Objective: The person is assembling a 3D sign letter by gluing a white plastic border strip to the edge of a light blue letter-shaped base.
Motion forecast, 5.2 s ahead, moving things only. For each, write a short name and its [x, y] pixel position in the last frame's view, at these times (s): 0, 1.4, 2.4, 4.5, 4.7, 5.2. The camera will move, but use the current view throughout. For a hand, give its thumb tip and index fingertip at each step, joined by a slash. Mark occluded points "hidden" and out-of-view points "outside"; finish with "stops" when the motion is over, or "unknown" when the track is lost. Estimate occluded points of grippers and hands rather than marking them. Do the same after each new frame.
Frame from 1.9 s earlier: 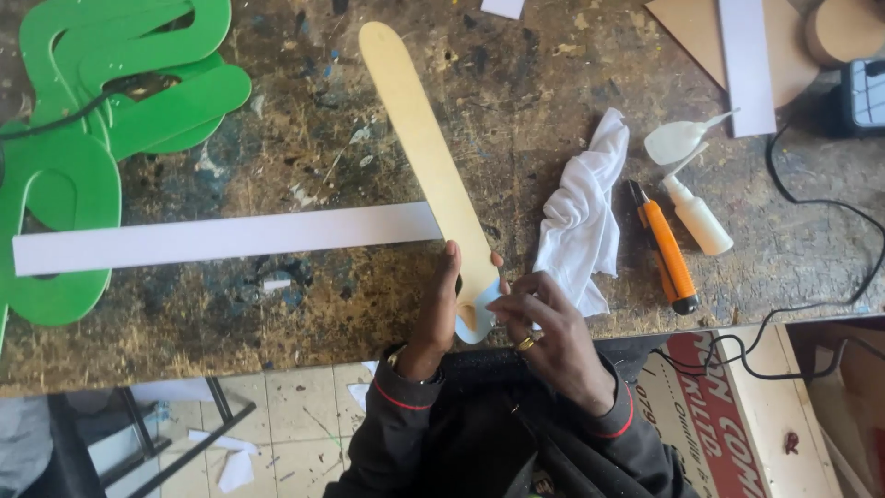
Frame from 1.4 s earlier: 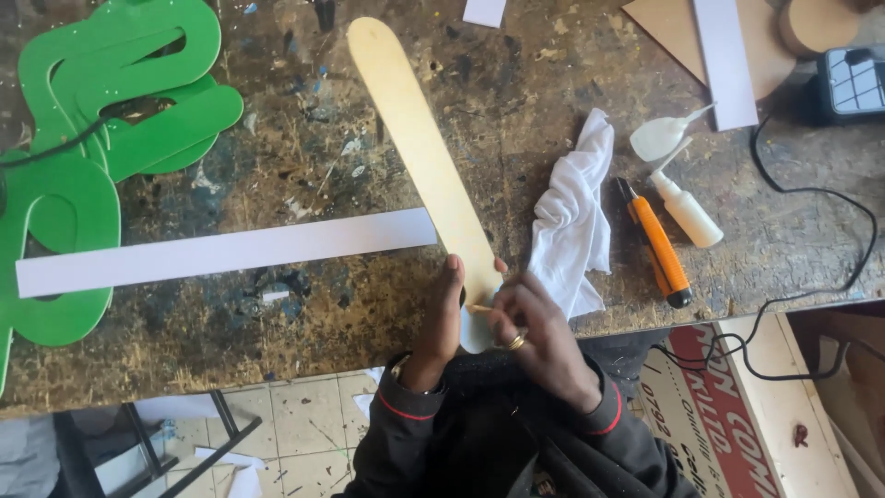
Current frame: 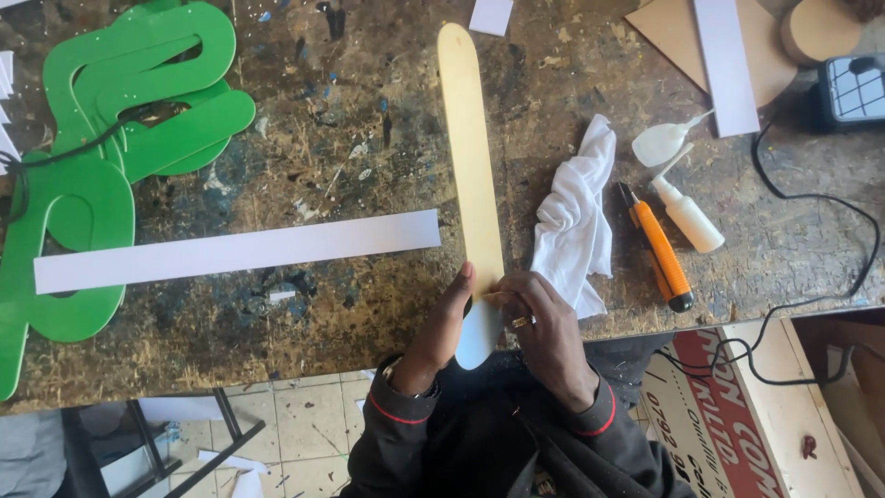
light blue letter-shaped base: [474, 201] [494, 234] [476, 254] [171, 276] [202, 289] [361, 272]
tan backing paper: [470, 163] [496, 192] [502, 206] [505, 412] [572, 377] [795, 66]
left hand: [482, 251]/[484, 245] [488, 268]/[493, 257] [430, 342]/[452, 304] [90, 274]/[103, 259] [129, 322]/[142, 276] [298, 294]/[311, 269]
right hand: [505, 295]/[499, 293] [503, 303]/[496, 302] [439, 304]/[464, 326] [640, 462]/[670, 475] [579, 365]/[599, 376] [833, 40]/outside

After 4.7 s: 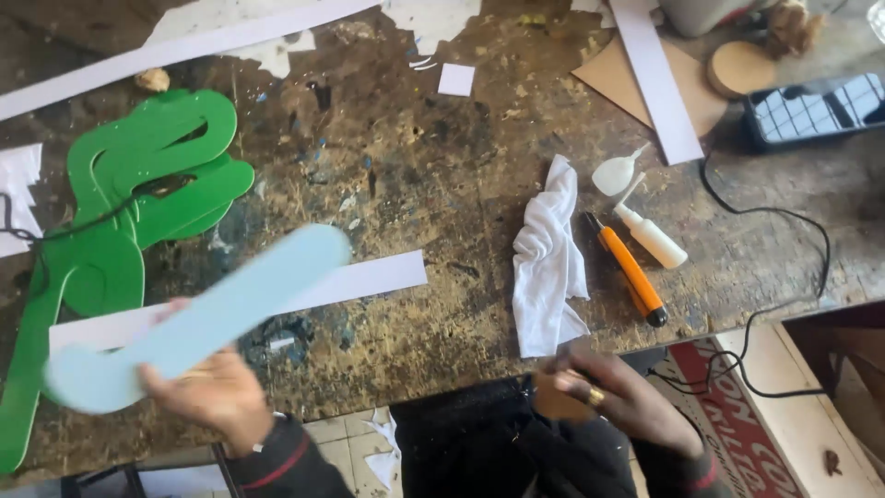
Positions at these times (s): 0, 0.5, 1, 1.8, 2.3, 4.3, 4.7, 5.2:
light blue letter-shaped base: [207, 325] [348, 308] [398, 288] [420, 282] [449, 282] [453, 167] stops
tan backing paper: [560, 396] [728, 103] hidden hidden hidden [867, 1] stops
white cloth: [548, 259] [548, 259] [548, 259] [548, 259] [548, 259] [552, 266] [590, 221] [333, 224]
long white plastic strip: [187, 46] [187, 46] [187, 46] [187, 46] [187, 46] [241, 26] [220, 153] [305, 204]
left hand: [139, 356]/[153, 313] [297, 325]/[309, 302] [343, 309]/[362, 295] [385, 301]/[384, 284] [436, 279]/[407, 244] [342, 20]/[343, 29] [338, 191]/[343, 210] [249, 220]/[298, 191]
right hand: [563, 380]/[583, 391] [736, 83]/[839, 49] unknown

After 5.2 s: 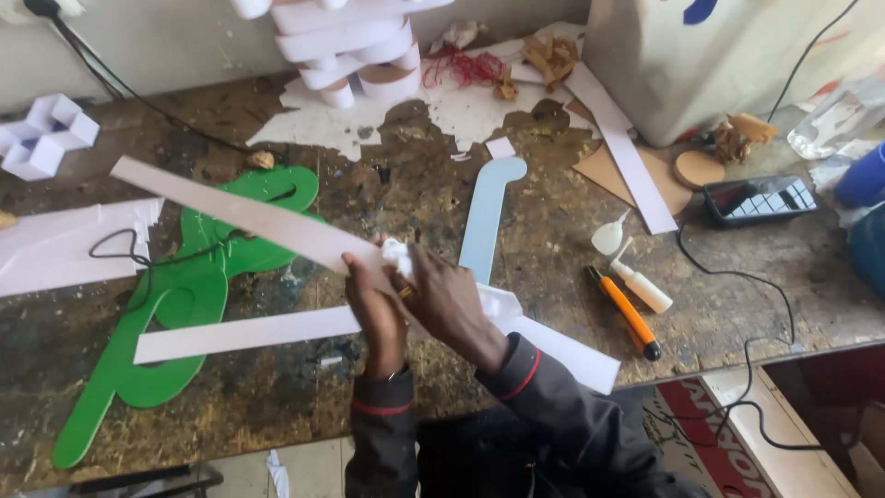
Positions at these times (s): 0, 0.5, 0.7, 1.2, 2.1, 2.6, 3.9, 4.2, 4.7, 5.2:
white cloth: [401, 259] [634, 421] [530, 305] [631, 456] [477, 283] [624, 454] [523, 386] [521, 384] [398, 305] [450, 297]
long white plastic strip: [362, 259] [352, 232] [394, 254] [347, 259] [448, 284] [341, 273] [403, 328] [409, 323] [448, 323] [480, 343]
left hand: [346, 251]/[376, 237] [318, 232]/[360, 213] [354, 257]/[388, 227] [290, 253]/[325, 217] [450, 304]/[472, 294] [309, 268]/[328, 239] [487, 382]/[499, 372] [494, 373]/[491, 379] [381, 289]/[372, 295] [434, 311]/[463, 255]
right hand: [386, 276]/[408, 263] [640, 413]/[648, 400] [538, 316]/[540, 292] [626, 438]/[653, 451] [466, 301]/[478, 289] [626, 472]/[640, 451] [531, 421]/[525, 359] [566, 396]/[559, 383] [647, 447]/[637, 426] [661, 439]/[657, 420]

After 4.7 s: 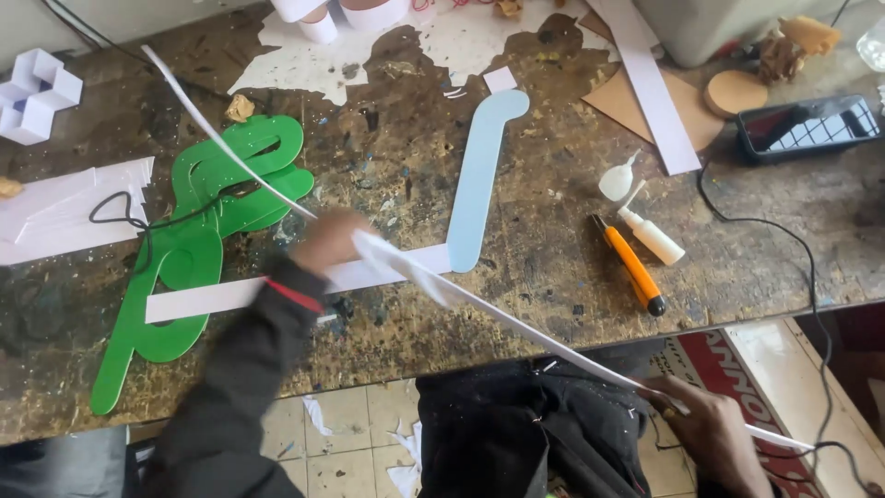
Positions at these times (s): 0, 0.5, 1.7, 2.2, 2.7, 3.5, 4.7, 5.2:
white cloth: [394, 263] [435, 259] [434, 285] [410, 274] [508, 315] [452, 313] [553, 339] [546, 341]
long white plastic strip: [440, 284] [464, 308] [474, 308] [481, 308] [492, 308] [536, 348] [541, 323] [531, 318]
left hand: [376, 247]/[367, 253] [421, 274]/[449, 213] [411, 271]/[416, 250] [481, 278]/[491, 245] [504, 310]/[494, 326] [439, 308]/[432, 311] [535, 374]/[581, 319] [561, 327]/[564, 320]
right hand: [646, 406]/[637, 385] [662, 398]/[660, 378] [562, 347]/[553, 324] [563, 342]/[549, 320] [585, 343]/[574, 328] [557, 367]/[529, 334] [571, 368]/[555, 362] [569, 364]/[551, 335]

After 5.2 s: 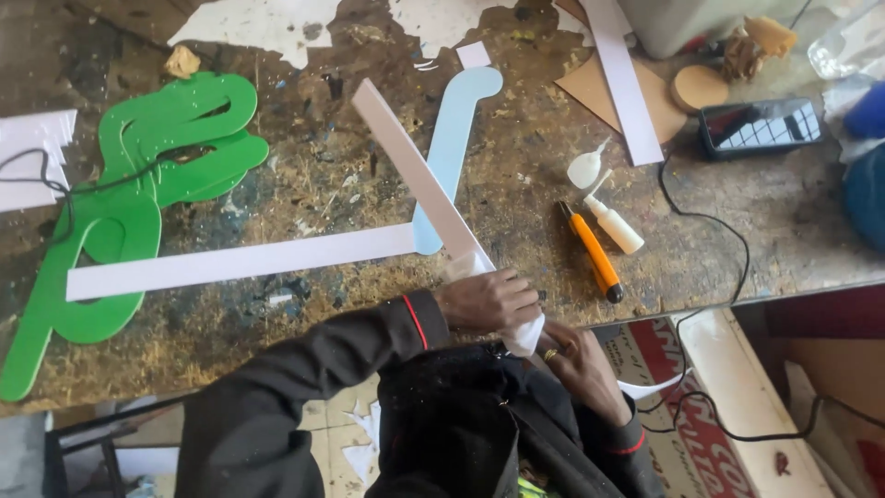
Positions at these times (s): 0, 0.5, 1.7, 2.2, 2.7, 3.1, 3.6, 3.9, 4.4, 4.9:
white cloth: [514, 326] [365, 212] [523, 336] [325, 197] [301, 190] [256, 274] [328, 352] [344, 387] [422, 307] [530, 305]
long white plastic strip: [501, 304] [527, 357] [505, 325] [522, 349] [503, 291] [499, 255] [529, 237] [537, 234] [511, 300] [498, 283]
left hand: [530, 314]/[533, 307] [368, 206]/[359, 201] [524, 321]/[536, 310] [329, 225]/[319, 189] [330, 192]/[309, 175] [235, 274]/[248, 264] [299, 349]/[322, 331] [265, 388]/[310, 383] [390, 335]/[390, 303] [520, 333]/[542, 270]
right hand: [537, 350]/[521, 321] [599, 470]/[592, 403] [551, 360]/[520, 352] [595, 402]/[585, 404] [530, 350]/[529, 321] [525, 307]/[529, 280] [548, 293]/[546, 278] [552, 283]/[557, 262] [537, 318]/[529, 285] [522, 324]/[517, 312]

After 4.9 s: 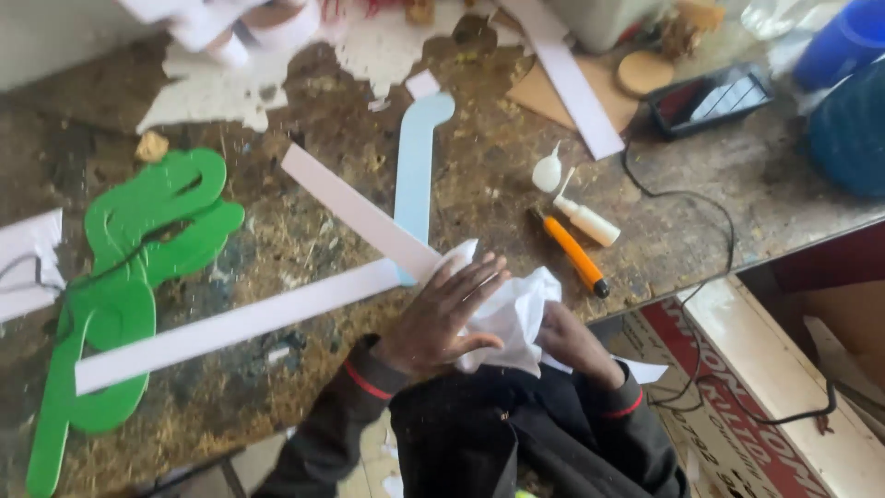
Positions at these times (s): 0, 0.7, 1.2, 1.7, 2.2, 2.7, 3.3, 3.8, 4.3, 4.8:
white cloth: [509, 315] [362, 249] [189, 198] [513, 343] [308, 246] [303, 242] [426, 269] [177, 264] [425, 342] [435, 331]
long white plastic strip: [477, 297] [524, 345] [507, 302] [478, 322] [518, 364] [499, 304] [484, 328] [600, 290] [419, 268] [427, 265]
left hand: [504, 344]/[514, 280] [359, 245]/[361, 233] [205, 205]/[160, 184] [497, 325]/[503, 313] [293, 235]/[300, 228] [290, 264]/[256, 221] [469, 299]/[487, 290] [186, 253]/[184, 242] [410, 282]/[421, 287] [415, 278]/[422, 290]
right hand: [510, 334]/[503, 322] [592, 388]/[599, 391] [541, 354]/[545, 335] [513, 355]/[506, 332] [593, 408]/[585, 398] [521, 342]/[525, 326] [483, 335]/[476, 323] [702, 381]/[690, 359] [442, 294]/[446, 263] [436, 360]/[442, 353]

